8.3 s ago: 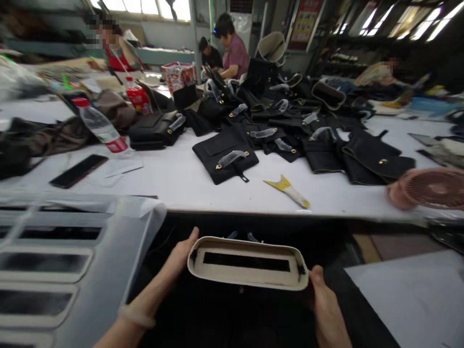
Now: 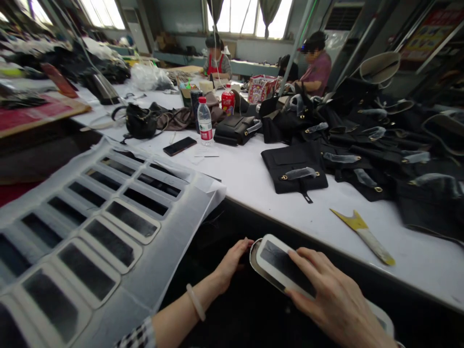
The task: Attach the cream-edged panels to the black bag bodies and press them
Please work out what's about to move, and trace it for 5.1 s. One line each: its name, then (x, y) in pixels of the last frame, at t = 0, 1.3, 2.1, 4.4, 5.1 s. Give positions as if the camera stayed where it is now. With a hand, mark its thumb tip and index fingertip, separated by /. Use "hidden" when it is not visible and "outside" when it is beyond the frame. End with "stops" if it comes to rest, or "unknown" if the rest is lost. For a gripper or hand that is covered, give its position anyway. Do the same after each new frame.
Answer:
black bag body with cream lining: (290, 304) (279, 280) (276, 281) hidden (275, 278)
cream-edged black panel: (315, 285) (300, 273) (301, 276) (295, 269) (302, 277)
left hand: (247, 238)/(256, 244) (251, 235)/(265, 244) (251, 235)/(266, 243) unknown
right hand: (297, 284)/(289, 252) (283, 274)/(280, 253) (288, 276)/(266, 256) (265, 264)/(260, 251) (266, 263)/(257, 254)

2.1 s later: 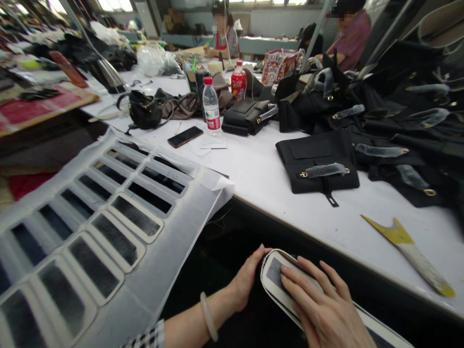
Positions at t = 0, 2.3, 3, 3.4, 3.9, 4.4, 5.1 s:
black bag body with cream lining: (294, 317) hidden (291, 310) (296, 314) (309, 320) (312, 326) (310, 329)
cream-edged black panel: (326, 309) (318, 298) (327, 308) (333, 311) (338, 316) (340, 320) (341, 325)
right hand: (307, 303)/(281, 275) (278, 283)/(273, 267) (279, 283)/(269, 270) (279, 280)/(269, 270) (280, 283)/(273, 260) (277, 283)/(268, 262) (281, 282)/(269, 260)

